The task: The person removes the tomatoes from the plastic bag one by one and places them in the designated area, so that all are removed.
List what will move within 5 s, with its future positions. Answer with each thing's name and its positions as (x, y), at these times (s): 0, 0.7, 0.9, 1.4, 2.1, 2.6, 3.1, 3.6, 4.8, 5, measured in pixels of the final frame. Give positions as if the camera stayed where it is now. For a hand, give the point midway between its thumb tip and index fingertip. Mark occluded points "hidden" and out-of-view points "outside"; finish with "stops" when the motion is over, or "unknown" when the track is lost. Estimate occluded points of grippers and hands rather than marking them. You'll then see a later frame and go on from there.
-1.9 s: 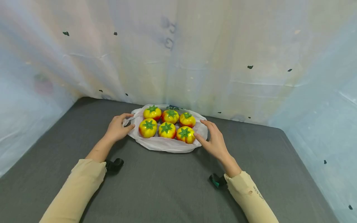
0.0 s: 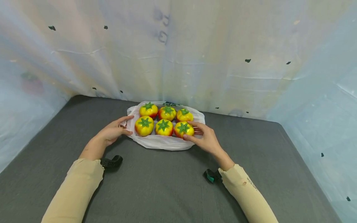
yellow-red tomato: (184, 129) (190, 122) (194, 121) (204, 118) (214, 118) (215, 120) stops
right hand: (184, 130) (192, 122) (195, 121) (205, 117) (215, 117) (216, 118) (216, 118) (216, 119) (209, 112) (205, 111)

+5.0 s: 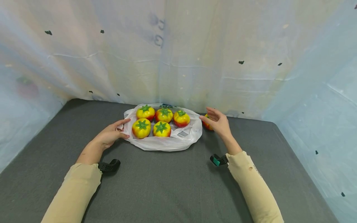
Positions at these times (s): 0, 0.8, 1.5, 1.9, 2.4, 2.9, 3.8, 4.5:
yellow-red tomato: (181, 118) (181, 118) (181, 119) (181, 119) (182, 118) (186, 115) (203, 109) (215, 110)
right hand: (202, 112) (187, 114) (181, 116) (181, 117) (182, 118) (186, 115) (204, 110) (217, 110)

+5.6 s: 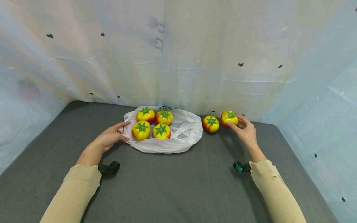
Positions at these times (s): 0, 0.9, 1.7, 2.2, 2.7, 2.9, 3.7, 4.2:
yellow-red tomato: (229, 119) (232, 126) stops
right hand: (231, 119) (234, 125) (236, 125) (239, 120) (236, 117) (234, 116) (214, 114) (204, 116)

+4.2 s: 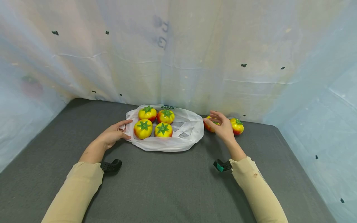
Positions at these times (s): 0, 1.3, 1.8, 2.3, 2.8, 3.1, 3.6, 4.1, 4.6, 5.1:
yellow-red tomato: (163, 130) (163, 130) (163, 130) (163, 130) (163, 130) (163, 130) (163, 130) (167, 126) (176, 124) (185, 124)
right hand: (205, 116) (185, 122) (174, 125) (166, 127) (164, 129) (163, 130) (163, 130) (167, 126) (177, 123) (185, 123)

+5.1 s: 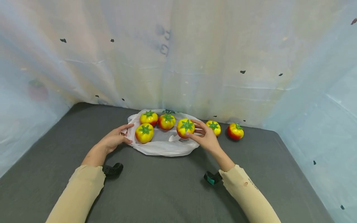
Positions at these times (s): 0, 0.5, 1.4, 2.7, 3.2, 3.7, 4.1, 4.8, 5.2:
yellow-red tomato: (186, 128) (196, 126) (212, 124) (229, 123) (236, 123) (242, 123) (247, 123) (254, 126) (256, 129)
right hand: (186, 127) (197, 126) (212, 123) (231, 122) (237, 122) (245, 121) (250, 121) (257, 124) (260, 127)

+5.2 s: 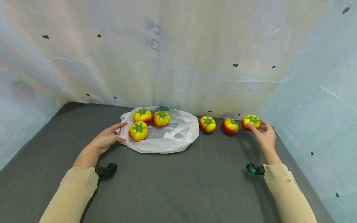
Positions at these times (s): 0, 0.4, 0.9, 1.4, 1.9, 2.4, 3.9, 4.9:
yellow-red tomato: (250, 123) (252, 127) (252, 130) (251, 129) stops
right hand: (254, 121) (255, 125) (256, 128) (255, 128) (257, 126) (259, 119) (224, 111) (200, 111)

